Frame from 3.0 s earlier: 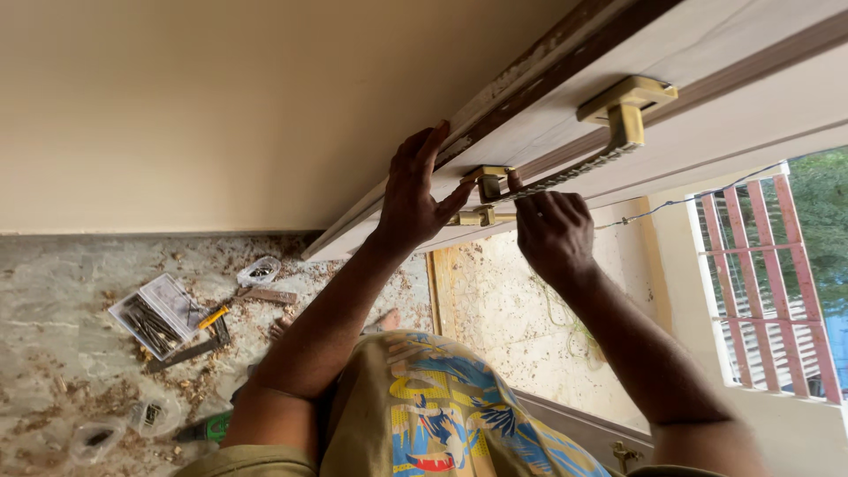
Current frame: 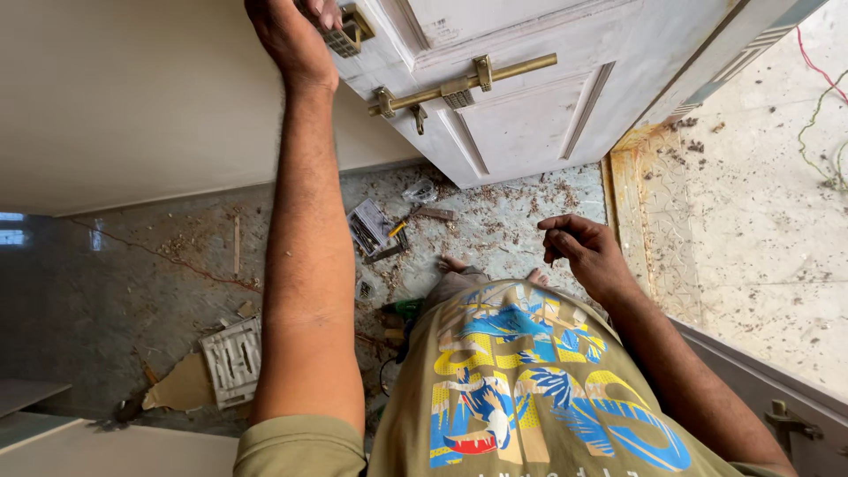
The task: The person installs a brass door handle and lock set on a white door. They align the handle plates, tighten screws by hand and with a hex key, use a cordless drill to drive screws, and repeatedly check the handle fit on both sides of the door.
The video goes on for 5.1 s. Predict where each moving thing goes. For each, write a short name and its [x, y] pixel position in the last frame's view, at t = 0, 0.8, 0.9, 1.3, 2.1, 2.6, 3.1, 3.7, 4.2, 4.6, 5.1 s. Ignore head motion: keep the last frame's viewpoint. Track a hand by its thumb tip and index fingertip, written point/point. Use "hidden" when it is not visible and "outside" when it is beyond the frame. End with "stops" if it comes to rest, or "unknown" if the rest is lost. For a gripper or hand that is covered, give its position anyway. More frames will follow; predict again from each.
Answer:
white panelled door: [530, 73] [511, 108] [498, 109] [497, 125] [425, 102] [423, 108] [427, 107] [436, 107] [442, 111] stops
textured brass pull handle: [344, 29] [391, 97] [391, 97] [439, 134] [347, 64] [358, 73] [363, 73] [357, 65] [359, 65] [361, 74] [361, 75]
left hand: outside/[302, 3] [353, 94]/[323, 59] [401, 119]/[328, 72] [443, 145]/[380, 92] [379, 120]/[312, 71] [381, 124]/[319, 75] [385, 124]/[327, 75] [385, 120]/[324, 74] [390, 125]/[325, 76] [401, 137]/[326, 84] [406, 141]/[325, 88]
right hand: [550, 233]/[539, 229] [459, 106]/[481, 82] [464, 109]/[479, 102] [456, 139]/[480, 120] [414, 136]/[406, 127] [422, 133]/[404, 140] [426, 135]/[410, 132] [418, 132]/[406, 128] [424, 127]/[401, 142] [413, 142]/[421, 136] [414, 143]/[423, 136]

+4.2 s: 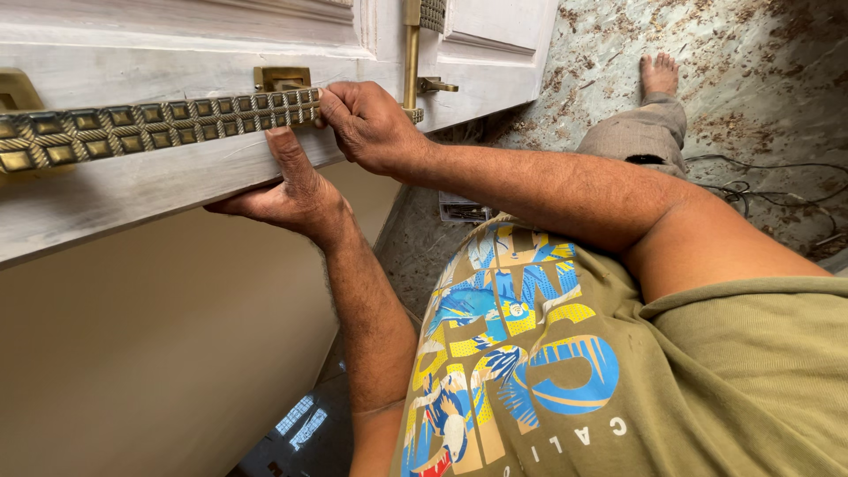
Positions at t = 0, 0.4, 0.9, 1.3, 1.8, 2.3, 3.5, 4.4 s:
white panelled door: [318, 64] [316, 60] [320, 56] [288, 42] [235, 65] [255, 102] outside outside
textured brass pull handle: [166, 126] [165, 131] [167, 131] [186, 139] [225, 185] [263, 205] [131, 62] [76, 132]
small hex key: hidden hidden hidden hidden hidden [386, 107] outside hidden
left hand: [274, 133]/[207, 161] [295, 129]/[209, 167] [309, 127]/[211, 170] [294, 140]/[214, 174] [303, 139]/[237, 184] [327, 150]/[273, 171] [315, 36]/[231, 107] [290, 22]/[205, 86]
right hand: [318, 96]/[327, 130] [323, 119]/[323, 106] [325, 119]/[326, 104] [331, 118]/[326, 98] [343, 125]/[338, 110] [399, 107]/[389, 93] outside outside

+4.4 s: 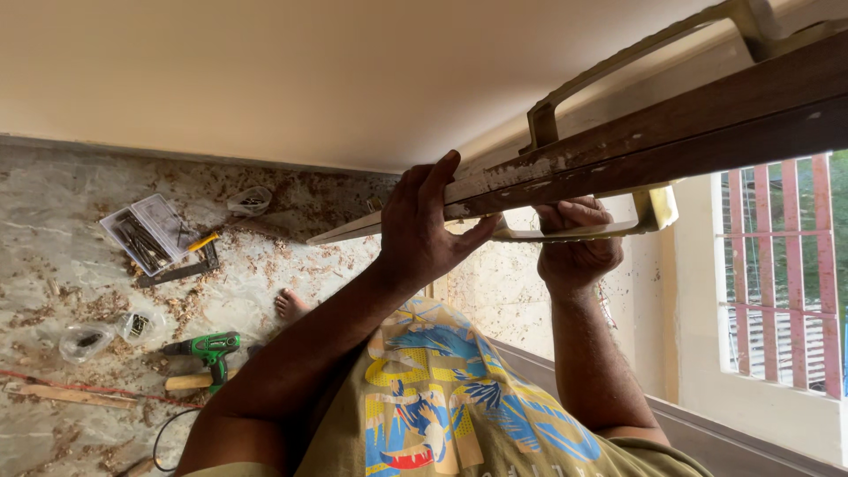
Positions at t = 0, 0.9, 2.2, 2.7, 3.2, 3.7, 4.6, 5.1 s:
white panelled door: [596, 159] [594, 144] [569, 131] [563, 132] [559, 139] [560, 137] [559, 133] [561, 130]
textured brass pull handle: [576, 236] [573, 230] [575, 219] [579, 221] [583, 220] [583, 217] stops
small hex key: hidden [523, 204] [511, 202] [514, 195] [532, 191] [541, 192] [540, 187] [530, 203]
left hand: [494, 213]/[453, 156] [492, 212]/[447, 150] [491, 208]/[443, 139] [493, 210]/[446, 142] [492, 211]/[450, 140] [494, 210]/[445, 138] [496, 207]/[448, 133] [498, 208]/[451, 132]
right hand: [542, 207]/[562, 208] [527, 210]/[543, 214] [522, 200]/[541, 179] [521, 190]/[525, 192] [518, 193]/[524, 188] [515, 192]/[525, 191] [515, 185]/[532, 184] [541, 185]/[552, 187]

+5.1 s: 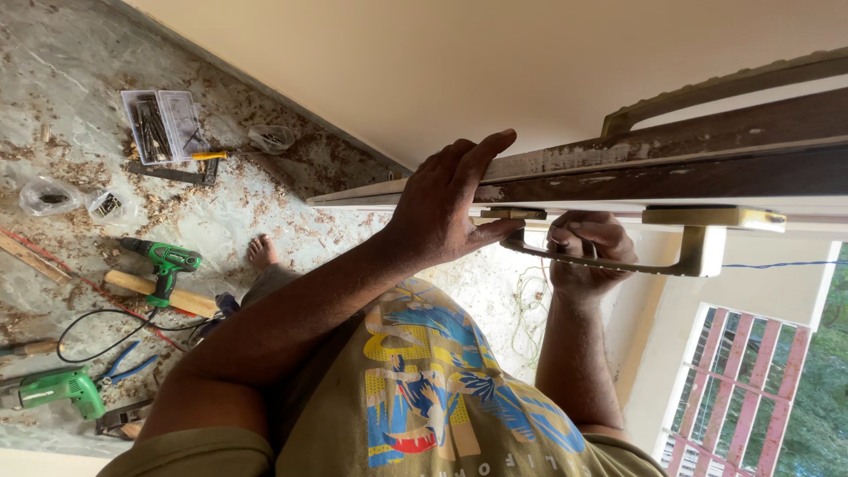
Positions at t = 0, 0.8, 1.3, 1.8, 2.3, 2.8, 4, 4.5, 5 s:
white panelled door: [610, 175] [643, 163] [661, 178] [633, 190] [631, 191] [628, 196] hidden [626, 202] [636, 170]
textured brass pull handle: [603, 264] [606, 242] [579, 134] [542, 105] [535, 110] [538, 113] hidden [561, 131] [601, 155]
small hex key: [546, 238] [512, 245] [518, 195] [527, 121] hidden hidden hidden hidden hidden
left hand: [516, 229]/[507, 132] [508, 207]/[493, 100] [491, 133]/[472, 2] [478, 121]/outside stops
right hand: [564, 225]/[573, 231] [536, 242]/[561, 219] [553, 178]/[555, 167] [531, 125]/[542, 118] [520, 123]/[528, 121] [516, 126]/[530, 120] [494, 106]/[505, 94] [511, 106]/[521, 102] [546, 150]/[545, 135]

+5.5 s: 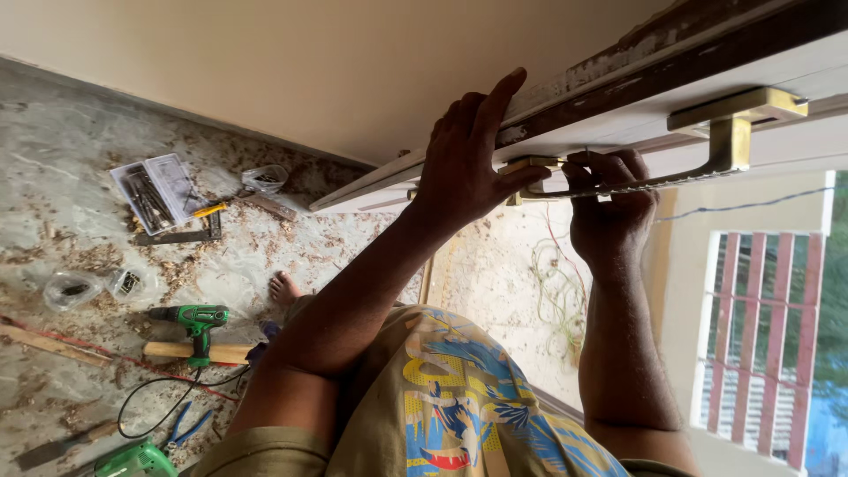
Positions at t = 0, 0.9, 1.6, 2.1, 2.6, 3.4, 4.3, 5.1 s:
white panelled door: [610, 126] [613, 134] [687, 158] stops
textured brass pull handle: [623, 187] [626, 192] [630, 188] [630, 188] [630, 188] [612, 194] [581, 190] [577, 179]
small hex key: hidden hidden hidden [445, 272] [391, 257] [456, 158] hidden [358, 248]
left hand: [547, 178]/[513, 72] [544, 184]/[510, 84] [443, 271]/[439, 243] [444, 289]/[443, 275] [378, 264]/[375, 257] [451, 156]/[447, 144] [404, 187]/[394, 173] [343, 257]/[339, 247]
right hand: [566, 166]/[571, 158] [604, 184]/[606, 185] [439, 273]/[428, 250] [454, 298]/[433, 286] [458, 296]/[469, 216] [461, 172]/[426, 181] [451, 162]/[428, 177] [444, 288]/[439, 260]

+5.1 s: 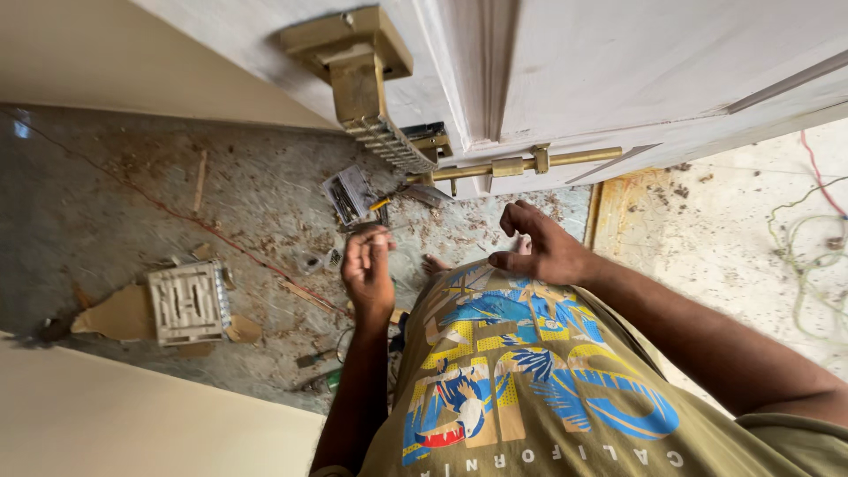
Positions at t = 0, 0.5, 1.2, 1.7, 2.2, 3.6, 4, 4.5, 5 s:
textured brass pull handle: [391, 143] [391, 143] [391, 143] [391, 143] [391, 143] [417, 121] [425, 120] [424, 120] [433, 116]
small hex key: [398, 228] [466, 247] [503, 229] [517, 192] [471, 143] hidden hidden hidden hidden
left hand: [381, 237]/[380, 228] [449, 253]/[447, 250] [491, 236]/[482, 229] [488, 228]/[483, 224] [410, 168]/[391, 147] [429, 150]/[423, 139] [431, 152]/[422, 139] [432, 148]/[421, 149] [417, 155]/[415, 140]
right hand: [491, 268]/[503, 238] [511, 273]/[500, 228] [532, 251]/[492, 156] [510, 205]/[485, 212] [468, 153]/[449, 141] [498, 118]/[505, 120] [506, 119]/[512, 125] [497, 124]/[509, 129] [492, 129]/[496, 129]

